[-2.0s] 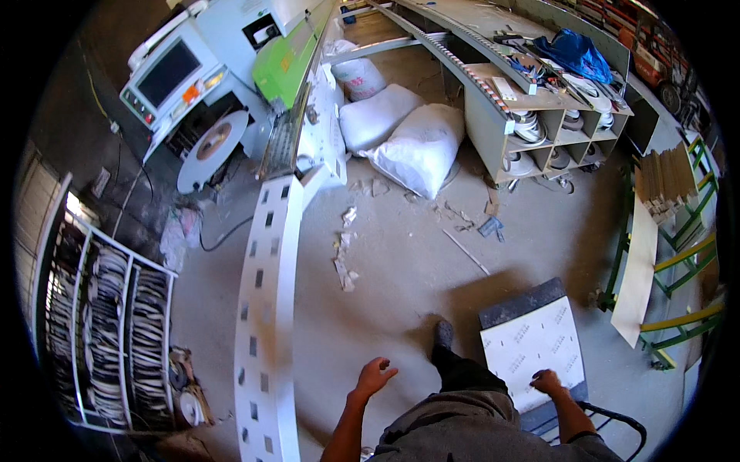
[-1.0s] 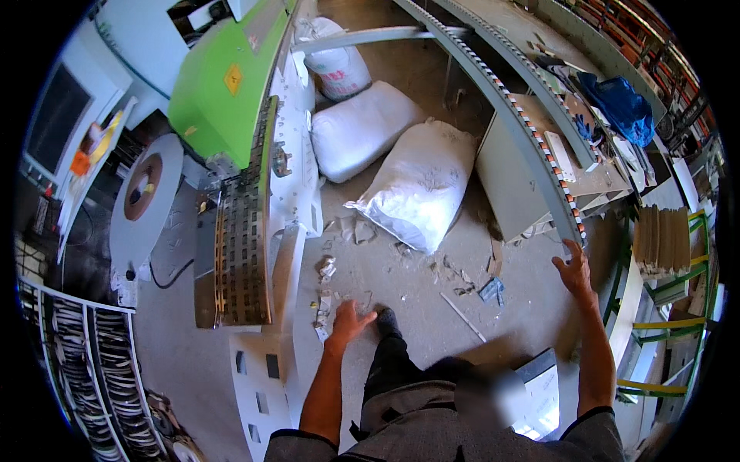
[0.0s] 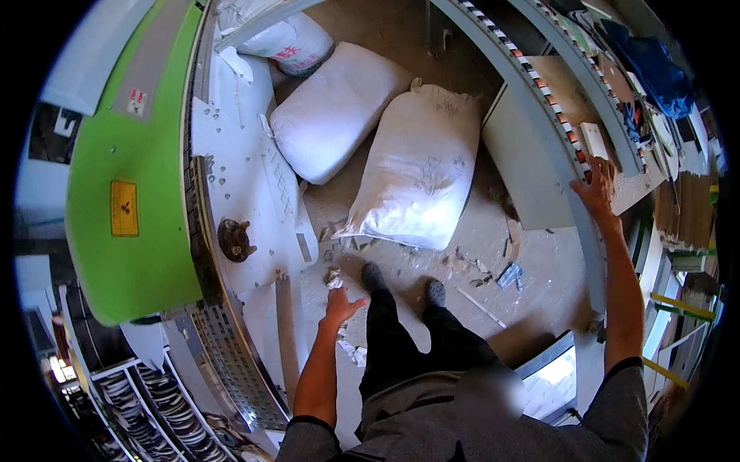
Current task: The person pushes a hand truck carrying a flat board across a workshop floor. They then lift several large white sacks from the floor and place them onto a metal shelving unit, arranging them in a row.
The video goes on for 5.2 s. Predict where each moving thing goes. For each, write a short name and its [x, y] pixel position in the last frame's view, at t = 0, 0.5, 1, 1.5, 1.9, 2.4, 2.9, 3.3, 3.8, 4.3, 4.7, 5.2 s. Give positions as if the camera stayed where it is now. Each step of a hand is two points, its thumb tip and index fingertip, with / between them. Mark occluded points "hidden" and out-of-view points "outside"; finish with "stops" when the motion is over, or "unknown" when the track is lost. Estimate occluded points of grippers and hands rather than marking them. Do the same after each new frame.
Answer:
large white sack with black handwriting: [416, 167] [416, 167] [416, 167] [417, 170] [422, 169] [423, 171] [426, 187] [430, 219] [427, 221] stops
left hand: [366, 302]/[344, 287] [394, 247]/[388, 216] [387, 239]/[389, 211] [369, 236]/[363, 239] [361, 230]/[355, 246] [367, 243]/[367, 254] [406, 282]/[409, 294] [428, 325]/[431, 334] [419, 326]/[416, 332] [369, 292]/[369, 292] [346, 313]/[345, 313] [344, 316]/[343, 318]
right hand: [578, 184]/[590, 157] [579, 182]/[597, 169] [586, 187]/[605, 179] [584, 185]/[600, 179] [586, 189]/[605, 182] [580, 183]/[593, 175] [569, 168]/[588, 156] [566, 168]/[587, 157] [571, 171]/[587, 150] [455, 413]/[458, 411] [464, 400]/[465, 400] [447, 425]/[448, 421]

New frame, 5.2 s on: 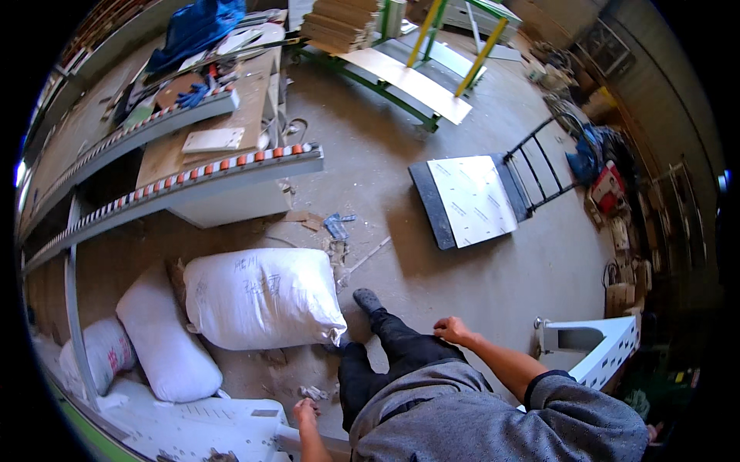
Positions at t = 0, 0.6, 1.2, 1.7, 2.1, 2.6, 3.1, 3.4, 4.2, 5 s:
left hand: [307, 398]/[310, 399] [298, 374]/[299, 374] [296, 359]/[298, 361] [308, 373]/[311, 376] [318, 392]/[322, 393] [332, 400]/[338, 403] [334, 369]/[338, 367] [327, 384]/[333, 384] [327, 376]/[328, 379] [326, 353]/[328, 357]
right hand: [435, 332]/[435, 329] [451, 324]/[448, 324] [458, 335]/[457, 336] [458, 318]/[457, 320] [455, 300]/[454, 302] [391, 286]/[395, 288] [365, 324]/[377, 327] [374, 323]/[383, 324] [470, 314]/[468, 317] [479, 328]/[478, 329]

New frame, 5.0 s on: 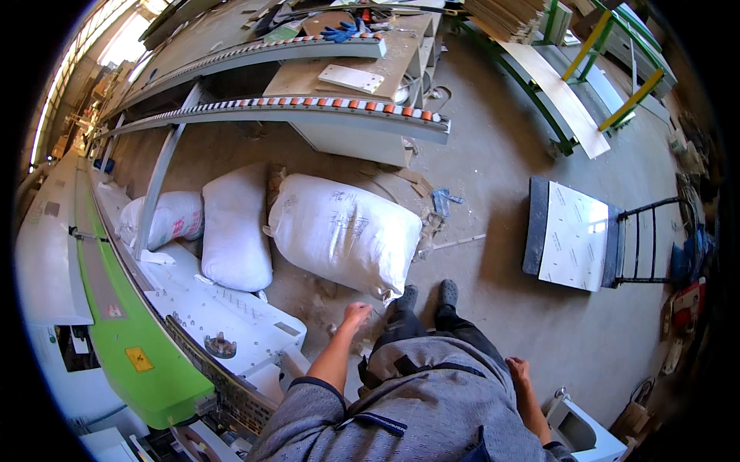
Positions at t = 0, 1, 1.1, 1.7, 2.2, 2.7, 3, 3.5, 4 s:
left hand: [371, 305]/[371, 309] [367, 273]/[365, 276] [377, 267]/[375, 270] [395, 279]/[391, 281] [391, 273]/[385, 276] [540, 267]/[532, 267] [590, 283]/[582, 282] [667, 285]/[661, 281] [682, 288]/[675, 278]
right hand: [507, 360]/[506, 360] [474, 386]/[471, 387] [467, 393]/[465, 395] [464, 397]/[460, 397] [521, 383]/[517, 382] [564, 389]/[561, 387] [581, 392]/[578, 391] [618, 387]/[613, 387] [643, 386]/[641, 385]

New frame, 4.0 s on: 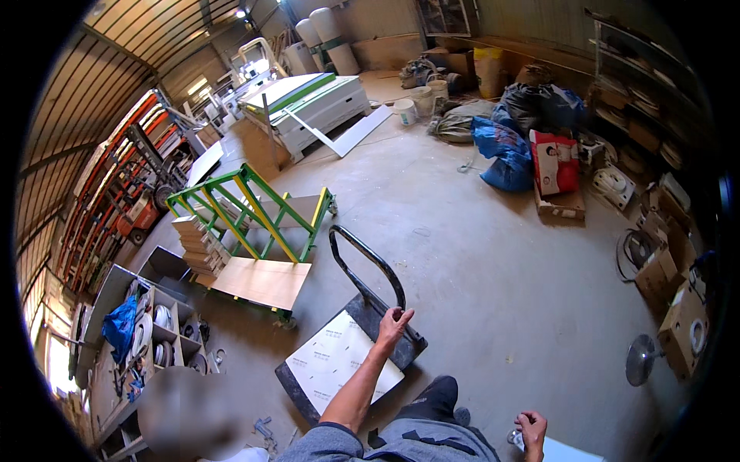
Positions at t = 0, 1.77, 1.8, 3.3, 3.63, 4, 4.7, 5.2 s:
black hand truck with white board: [341, 365] [357, 371] [359, 371] [389, 319] [384, 317] [381, 332] [364, 362] [378, 363]
left hand: [412, 311]/[401, 310] [444, 312]/[440, 320] [447, 311]/[445, 319] [439, 189]/[439, 194] [419, 188]/[419, 195] [409, 204]/[405, 213] [471, 226]/[473, 234] [506, 216]/[508, 216]
right hand: [522, 417]/[521, 415] [474, 191]/[473, 195] [473, 191]/[471, 194] [371, 173]/[375, 176] [354, 178]/[358, 180] [346, 193]/[349, 196] [331, 223]/[335, 222] [363, 223]/[357, 222]

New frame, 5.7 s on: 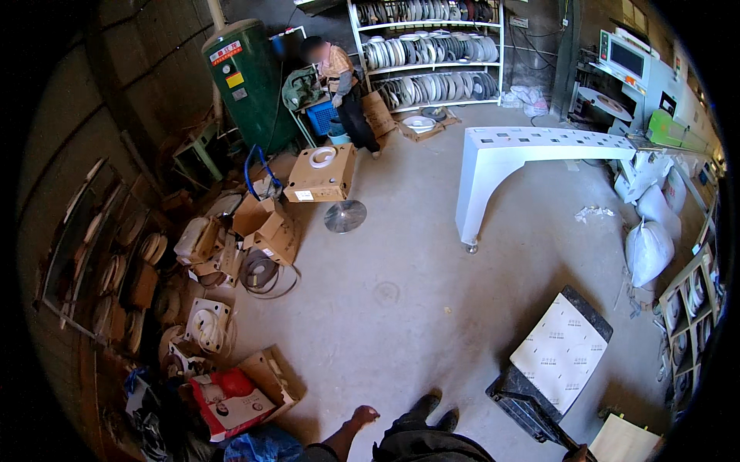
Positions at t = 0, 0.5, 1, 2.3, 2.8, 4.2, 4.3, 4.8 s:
black hand truck with white board: [558, 352] [560, 358] [559, 359] [563, 363] [563, 359] [575, 354] stops
left hand: [382, 416]/[380, 417] [382, 428]/[378, 431] [380, 422]/[377, 423] [378, 418]/[371, 422] [434, 346]/[431, 348] [566, 218]/[562, 221] [577, 209]/[573, 212] [616, 205]/[613, 206]
right hand: [578, 449]/[587, 449] [581, 455]/[589, 455] [577, 461]/[585, 460] outside outside [595, 355]/[583, 364] [602, 332]/[590, 340] [633, 264]/[622, 272]

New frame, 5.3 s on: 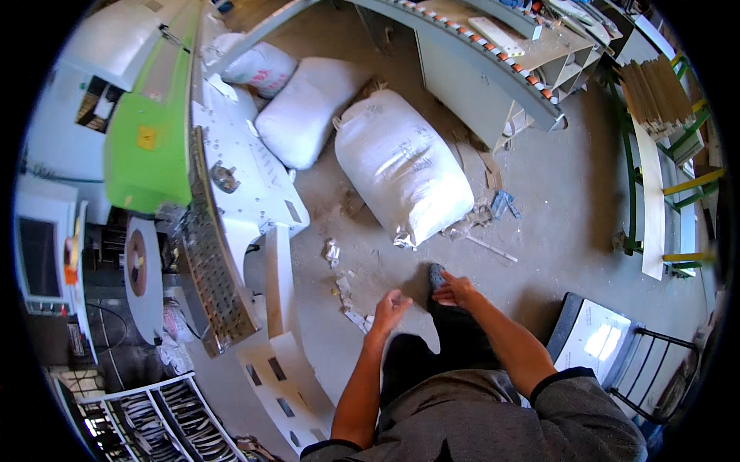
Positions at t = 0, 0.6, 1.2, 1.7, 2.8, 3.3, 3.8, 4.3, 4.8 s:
large white sack with black handwriting: [400, 167] [400, 167] [399, 169] [406, 169] [416, 187] [433, 230] [432, 222] [420, 206] [420, 206]
left hand: [410, 300]/[400, 293] [412, 258]/[399, 254] [406, 251]/[396, 237] [411, 263]/[407, 261] [455, 294]/[449, 298] [467, 292]/[459, 296] [372, 241]/[368, 245] [350, 245]/[349, 249] [353, 248]/[352, 252]
right hand: [442, 272]/[441, 287] [419, 244]/[417, 262] [413, 251]/[410, 252] [404, 255]/[410, 262] [445, 279]/[450, 286] [485, 330]/[486, 330] [485, 303]/[482, 309] [437, 115]/[438, 100] [465, 55]/[466, 32]

